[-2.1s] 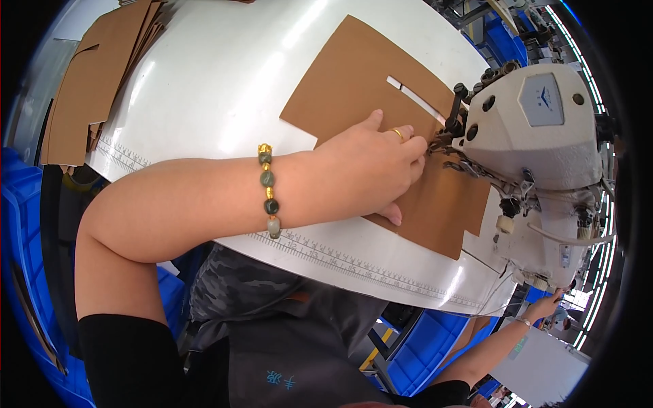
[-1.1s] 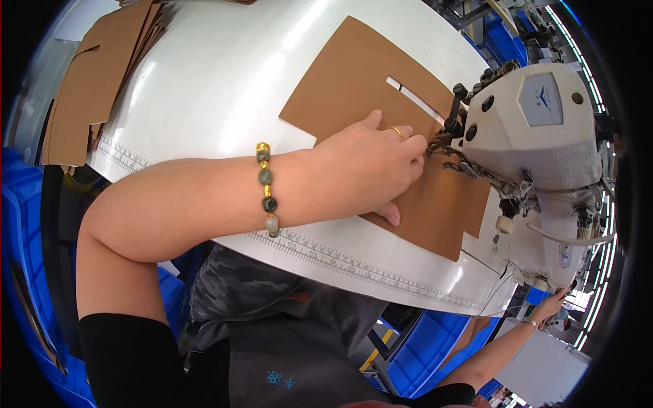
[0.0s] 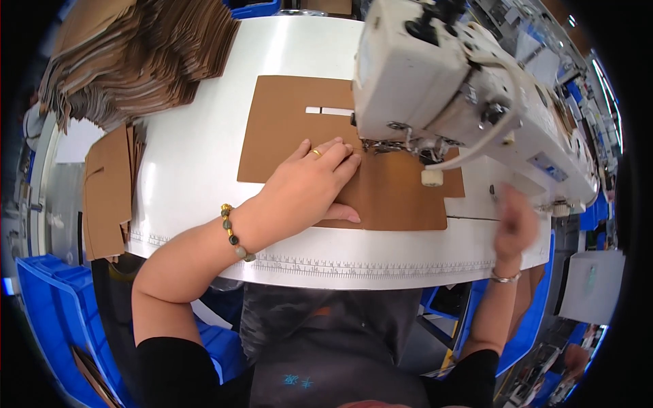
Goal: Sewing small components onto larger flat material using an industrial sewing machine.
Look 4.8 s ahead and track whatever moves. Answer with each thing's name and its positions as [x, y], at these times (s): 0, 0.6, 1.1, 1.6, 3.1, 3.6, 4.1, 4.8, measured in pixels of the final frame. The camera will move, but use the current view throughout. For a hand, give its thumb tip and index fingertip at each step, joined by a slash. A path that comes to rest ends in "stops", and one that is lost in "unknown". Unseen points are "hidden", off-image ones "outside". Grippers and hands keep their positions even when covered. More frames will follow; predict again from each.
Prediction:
brown slotted leather panel: [352, 153] [347, 159] [347, 157] [350, 155] [352, 152] [335, 154] [285, 213] [282, 204]
red-handled thread snips: hidden [372, 211] [371, 207] [373, 207] [382, 198] [427, 192] [331, 225] [286, 225]
left hand: [351, 216]/[354, 156] [348, 218]/[348, 158] [349, 210]/[348, 152] [350, 209]/[354, 150] [352, 202]/[353, 146] [327, 220]/[325, 159] [261, 243]/[253, 220] [266, 223]/[258, 221]
right hand: [505, 211]/[505, 192] [379, 200]/[361, 182] [379, 199]/[359, 176] [382, 200]/[358, 174] [391, 196]/[368, 168] [407, 190]/[392, 181] [330, 239]/[335, 216] [292, 233]/[300, 226]

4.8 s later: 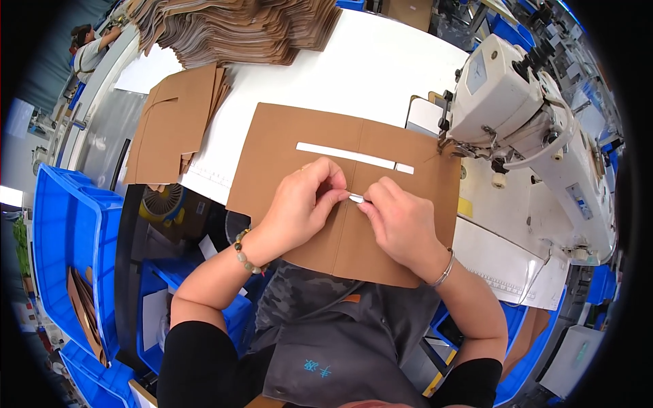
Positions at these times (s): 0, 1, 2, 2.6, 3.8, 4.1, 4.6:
brown slotted leather panel: [345, 186] [366, 181] [155, 116] [172, 124] stops
brown slotted leather panel: hidden hidden hidden outside [332, 135] [336, 152] [419, 170]
red-handled thread snips: [358, 199] [455, 241] [445, 245] [439, 244] [398, 233] [429, 200] [487, 239]
left hand: [340, 192]/[334, 188] [235, 218]/[238, 225] [86, 128]/[90, 126] [137, 42]/[125, 34] [341, 210]/[343, 199] [341, 212]/[349, 179] [390, 219]/[407, 182]
right hand: [362, 208]/[371, 202] [450, 235]/[459, 214] [439, 241]/[446, 213] [440, 250]/[441, 217] [408, 218]/[410, 197] [436, 195]/[429, 175] [498, 238]/[493, 217]

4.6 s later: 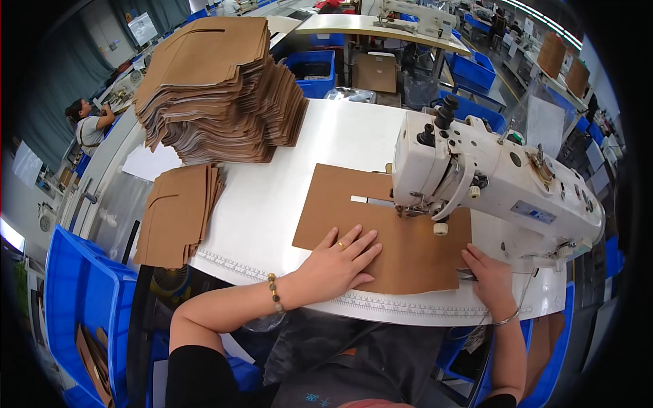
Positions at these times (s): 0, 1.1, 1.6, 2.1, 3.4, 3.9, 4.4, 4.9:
brown slotted leather panel: [386, 233] [391, 229] [393, 225] [391, 229] [384, 216] stops
red-handled thread snips: [466, 274] [411, 248] [412, 261] [406, 261] hidden hidden hidden hidden
left hand: [368, 279]/[378, 245] [383, 234]/[390, 224] [384, 233]/[385, 228] [373, 226]/[380, 216] [392, 262]/[398, 221] [391, 261]/[397, 220] [391, 259]/[398, 219] [385, 260]/[393, 220]
right hand: [477, 270]/[467, 253] [404, 244]/[403, 234] [408, 264]/[412, 232] [404, 267]/[407, 232] [611, 222]/[618, 213] [613, 226]/[615, 226] [613, 231]/[611, 232] [599, 251]/[597, 252]

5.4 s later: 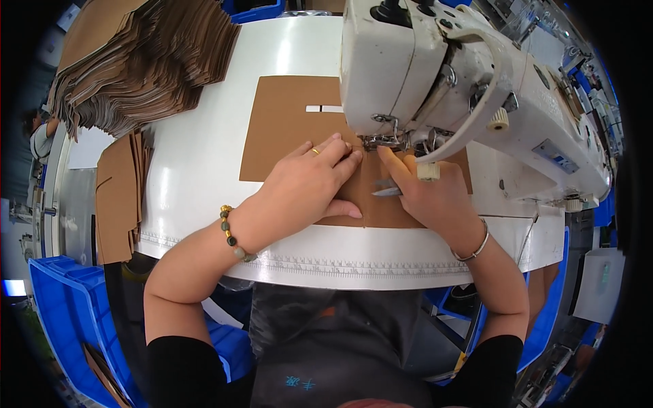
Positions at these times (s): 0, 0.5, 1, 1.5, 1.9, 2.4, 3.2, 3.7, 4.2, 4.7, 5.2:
brown slotted leather panel: [359, 155] [356, 151] [357, 151] [356, 148] [355, 149] [356, 145] [304, 160] [252, 225] [246, 220] stops
red-handled thread snips: [388, 189] [377, 203] [377, 201] [380, 200] [381, 200] [383, 196] [419, 191] [315, 226] [262, 231] [260, 231] [320, 196]
left hand: [353, 213]/[356, 155] [354, 209]/[355, 150] [354, 206]/[352, 151] [354, 203]/[353, 147] [354, 203]/[354, 147] [356, 200]/[354, 144] [303, 219]/[295, 164] [240, 241]/[232, 227] [242, 228]/[231, 223] [242, 230]/[231, 221] [201, 286]/[195, 283]
right hand: [409, 181]/[381, 147] [389, 196]/[362, 168] [389, 195]/[363, 166] [395, 195]/[364, 163] [395, 196]/[364, 163] [391, 193]/[365, 162] [403, 189]/[387, 178] [317, 239]/[316, 217] [267, 241]/[269, 229] [266, 240]/[271, 232] [319, 203]/[321, 192]

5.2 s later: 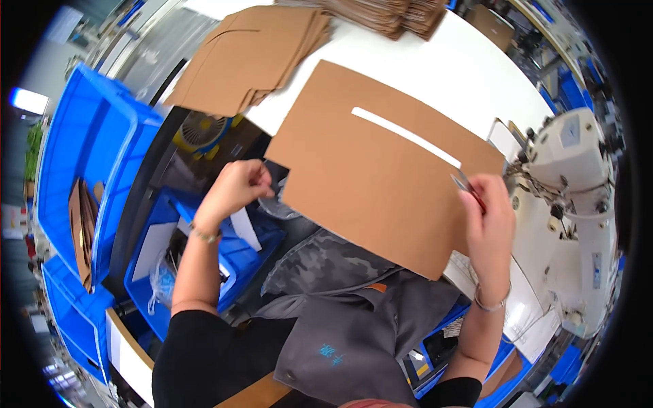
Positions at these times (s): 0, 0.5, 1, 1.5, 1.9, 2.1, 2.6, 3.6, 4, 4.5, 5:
brown slotted leather panel: [388, 168] [389, 168] [402, 156] [228, 44] [248, 57] [240, 56] [263, 50] stops
brown slotted leather panel: hidden hidden hidden hidden outside outside outside [455, 66] [455, 123] [495, 181] [509, 188]
red-handled thread snips: [468, 190] [475, 246] [465, 246] [464, 242] [460, 240] [456, 236] [460, 242] [444, 250] [459, 218] [511, 264] [492, 199]
left hand: [268, 192]/[264, 186] [266, 176]/[264, 172] [332, 131]/[311, 146] [155, 36]/[158, 38] [200, 52]/[163, 46] [204, 48]/[197, 52] outside [408, 163]/[409, 159] [405, 196]/[419, 178] [442, 216]/[471, 181] [464, 202]/[482, 186]
right hand: [464, 194]/[471, 188] [458, 241]/[482, 222] [449, 238]/[473, 219] [446, 238]/[472, 218] [446, 237]/[471, 219] [441, 234]/[466, 214] [446, 238]/[469, 220] [446, 241]/[457, 224] [457, 222]/[473, 195] [505, 260]/[519, 246] [502, 191]/[500, 195]

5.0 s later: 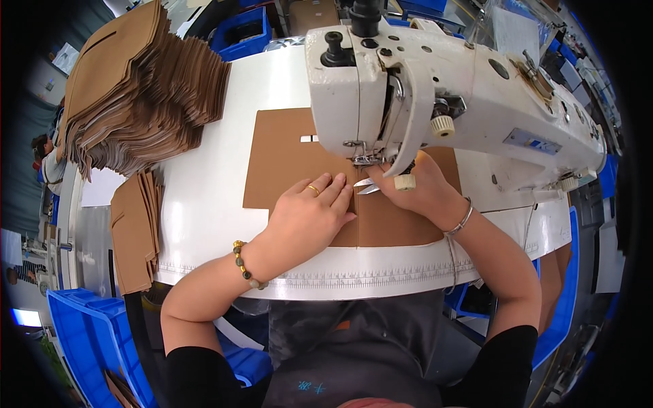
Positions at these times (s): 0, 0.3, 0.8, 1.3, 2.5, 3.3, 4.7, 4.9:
brown slotted leather panel: [352, 178] [348, 176] [340, 173] [334, 171] [317, 176] [319, 175] [345, 173] [345, 170]
red-handled thread snips: [368, 186] [373, 206] [372, 220] [379, 216] hidden hidden [375, 214] [374, 211]
left hand: [345, 214]/[347, 187] [337, 190]/[348, 175] [325, 175]/[330, 167] [358, 229]/[349, 178] [363, 224]/[353, 176] [364, 221]/[355, 175] [358, 226]/[345, 177] [357, 222]/[343, 174]
right hand: [370, 171]/[376, 173] [378, 196]/[369, 184] [370, 213]/[364, 187] [373, 209]/[368, 183] unknown

